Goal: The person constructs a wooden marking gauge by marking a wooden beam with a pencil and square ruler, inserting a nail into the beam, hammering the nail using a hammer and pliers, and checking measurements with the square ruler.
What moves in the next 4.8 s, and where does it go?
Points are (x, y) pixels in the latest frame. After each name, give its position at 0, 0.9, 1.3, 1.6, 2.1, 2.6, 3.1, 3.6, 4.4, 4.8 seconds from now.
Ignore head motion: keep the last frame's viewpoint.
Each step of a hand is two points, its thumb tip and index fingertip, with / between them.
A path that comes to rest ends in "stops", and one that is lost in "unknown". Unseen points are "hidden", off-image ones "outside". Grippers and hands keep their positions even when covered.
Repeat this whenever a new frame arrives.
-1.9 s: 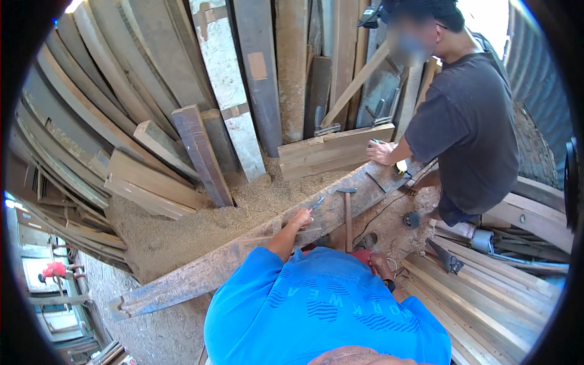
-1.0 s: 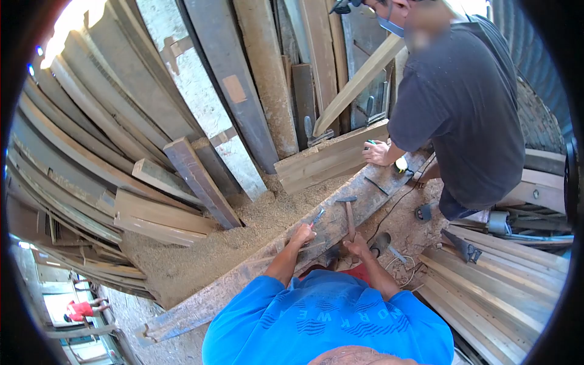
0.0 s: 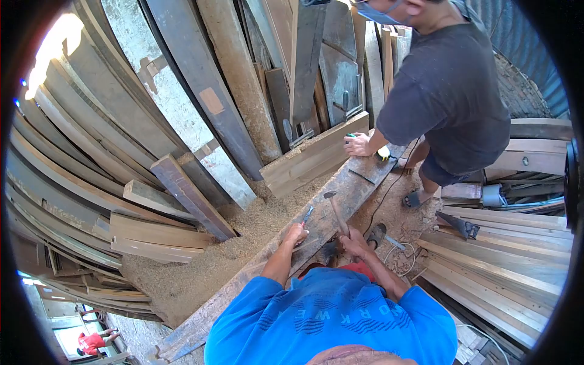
hammer with wooden handle: (338, 214) (338, 215) (340, 214) (341, 213) (341, 212) (343, 215) (343, 215) (343, 208) (345, 197) (340, 194)
red-handled pliers: (307, 217) (306, 217) (305, 216) (304, 217) (305, 218) (304, 217) (305, 217) (305, 214) (308, 201) (310, 201)
left hand: (309, 232)/(301, 237) (309, 229)/(301, 238) (304, 229)/(296, 232) (304, 228)/(297, 233) (304, 229)/(296, 232) (304, 229)/(295, 232) (305, 228)/(296, 231) (303, 226)/(298, 223) (305, 213)/(297, 208) (309, 212)/(300, 208)
right hand: (341, 236)/(342, 237) (342, 234)/(345, 236) (342, 233)/(347, 236) (343, 230)/(346, 235) (336, 228)/(343, 230) (364, 204)/(365, 207) (355, 207)/(359, 207) (343, 227)/(348, 223) (347, 214)/(350, 216) (342, 211)/(346, 208)

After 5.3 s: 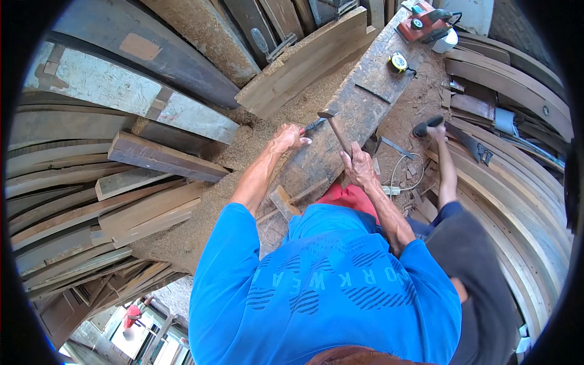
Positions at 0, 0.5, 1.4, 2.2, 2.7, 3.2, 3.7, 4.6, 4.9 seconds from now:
hammer with wooden handle: (339, 133) (332, 135) (364, 119) (362, 117) (362, 117) (362, 117) (365, 118) (339, 140) (339, 140)
red-handled pliers: (309, 128) (308, 131) (308, 124) (326, 137) (328, 140) (330, 140) (311, 133) stops
left hand: (312, 142)/(298, 136) (311, 142)/(298, 136) (317, 137)/(303, 145) (328, 151)/(319, 151) (320, 156)/(315, 148) (327, 155)/(321, 150) (304, 147)/(303, 141) (303, 138)/(298, 136) (304, 140)/(298, 139)
right hand: (343, 153)/(352, 151) (339, 150)/(348, 149) (365, 144)/(374, 133) (339, 133)/(334, 131) (342, 134)/(336, 134) (345, 135)/(339, 134) (370, 139)/(377, 130) (345, 158)/(353, 156) (346, 160)/(353, 157)

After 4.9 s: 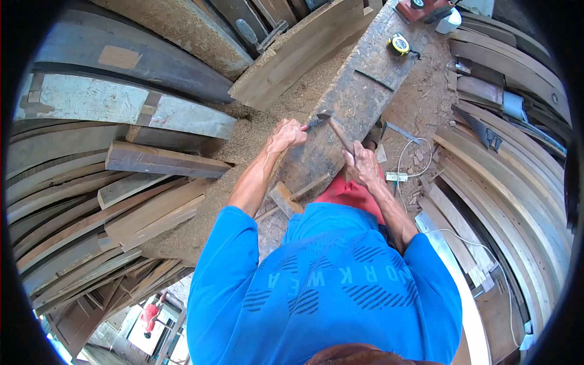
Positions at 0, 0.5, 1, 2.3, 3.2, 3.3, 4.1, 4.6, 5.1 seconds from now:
hammer with wooden handle: (339, 133) (347, 131) (342, 129) (360, 120) (368, 123) stops
red-handled pliers: (309, 125) (312, 124) (310, 124) (309, 125) (317, 141) (317, 142) stops
small metal nail: hidden hidden hidden hidden hidden hidden hidden (342, 178) (361, 196)
left hand: (302, 134)/(295, 132) (315, 136)/(305, 141) (316, 140)/(303, 141) (315, 141)/(301, 142) (318, 155)/(304, 143) (319, 156)/(305, 144) (304, 161)/(295, 155) (341, 181)/(342, 179) (359, 198)/(357, 196)
right hand: (347, 153)/(354, 150) (354, 150)/(356, 137) (350, 146)/(352, 135) (364, 140)/(371, 124) (327, 110)/(323, 107) (322, 112)/(318, 108) (324, 130)/(325, 130) (343, 178)/(345, 186) (363, 197)/(363, 197)

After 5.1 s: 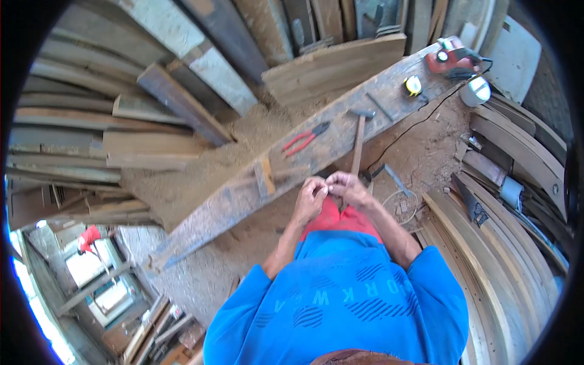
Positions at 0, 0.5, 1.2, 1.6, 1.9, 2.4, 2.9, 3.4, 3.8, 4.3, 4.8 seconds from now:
hammer with wooden handle: (359, 139) (359, 139) (359, 139) (359, 139) (359, 139) (359, 139) (359, 139) (359, 139) (359, 139) (359, 139) (360, 153)
small metal nail: (328, 186) (306, 206) (307, 177) (307, 164) (302, 163) (302, 164) (301, 164) hidden hidden hidden hidden
left hand: (326, 189)/(324, 187) (305, 208)/(303, 205) (249, 178)/(251, 178) (249, 181)/(248, 178) (250, 180)/(249, 179) (250, 181)/(250, 178) (250, 181)/(250, 178) (250, 180)/(249, 180) (250, 180)/(251, 178) stops
right hand: (328, 185)/(329, 186) (308, 207)/(306, 205) (309, 168)/(309, 168) (311, 166)/(310, 165) (306, 164)/(305, 161) (306, 167)/(304, 162) (306, 167)/(303, 161) (304, 169)/(300, 162) (304, 167)/(301, 162) (306, 165)/(303, 154) (340, 167)/(350, 158)

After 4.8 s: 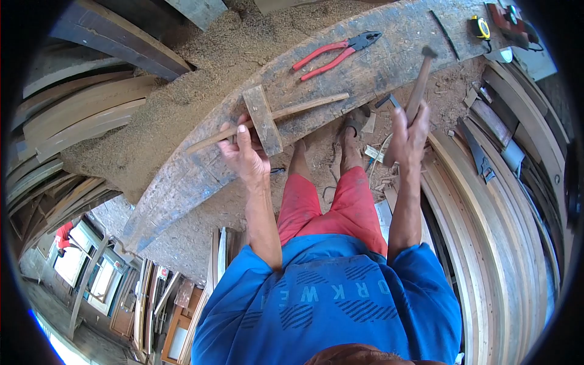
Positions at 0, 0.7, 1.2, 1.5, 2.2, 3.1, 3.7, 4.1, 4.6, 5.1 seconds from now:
hammer with wooden handle: (418, 91) (361, 125) (363, 129) (365, 133) (418, 71) (418, 73) (362, 118) (366, 127) stops
left hand: (242, 129)/(231, 122) (246, 125)/(233, 121) (246, 125)/(232, 119) (246, 125)/(231, 119) (247, 124)/(236, 120) (310, 117)/(312, 96) (319, 106)/(318, 103) stops
right hand: (400, 110)/(412, 97) (363, 151)/(373, 119) (364, 150)/(376, 123) (364, 152)/(376, 125) (411, 92)/(425, 67) (414, 86)/(429, 68) (367, 143)/(376, 112) (366, 145)/(379, 117) (366, 142)/(374, 112) (363, 142)/(373, 114)

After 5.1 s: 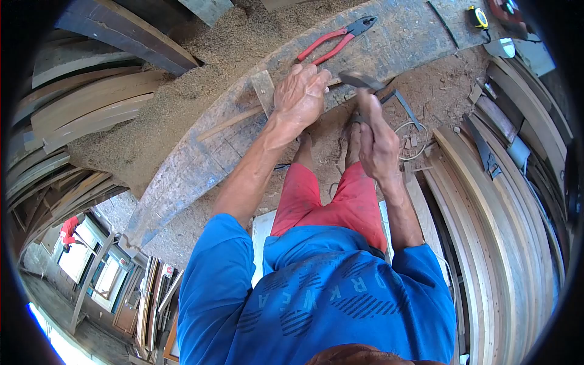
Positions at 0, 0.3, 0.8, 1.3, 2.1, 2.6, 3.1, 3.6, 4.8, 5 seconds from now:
hammer with wooden handle: (366, 108) (369, 108) (378, 108) (374, 110) (366, 106) (363, 103) (374, 108) (377, 89) (376, 85) (369, 107)
right hand: (365, 124)/(373, 95) (368, 121)/(377, 93) (373, 127)/(386, 97) (374, 118)/(377, 95) (369, 124)/(377, 94) (367, 122)/(375, 91) (371, 119)/(372, 95) (367, 94)/(377, 88) (374, 90)/(383, 72) (372, 114)/(372, 93)

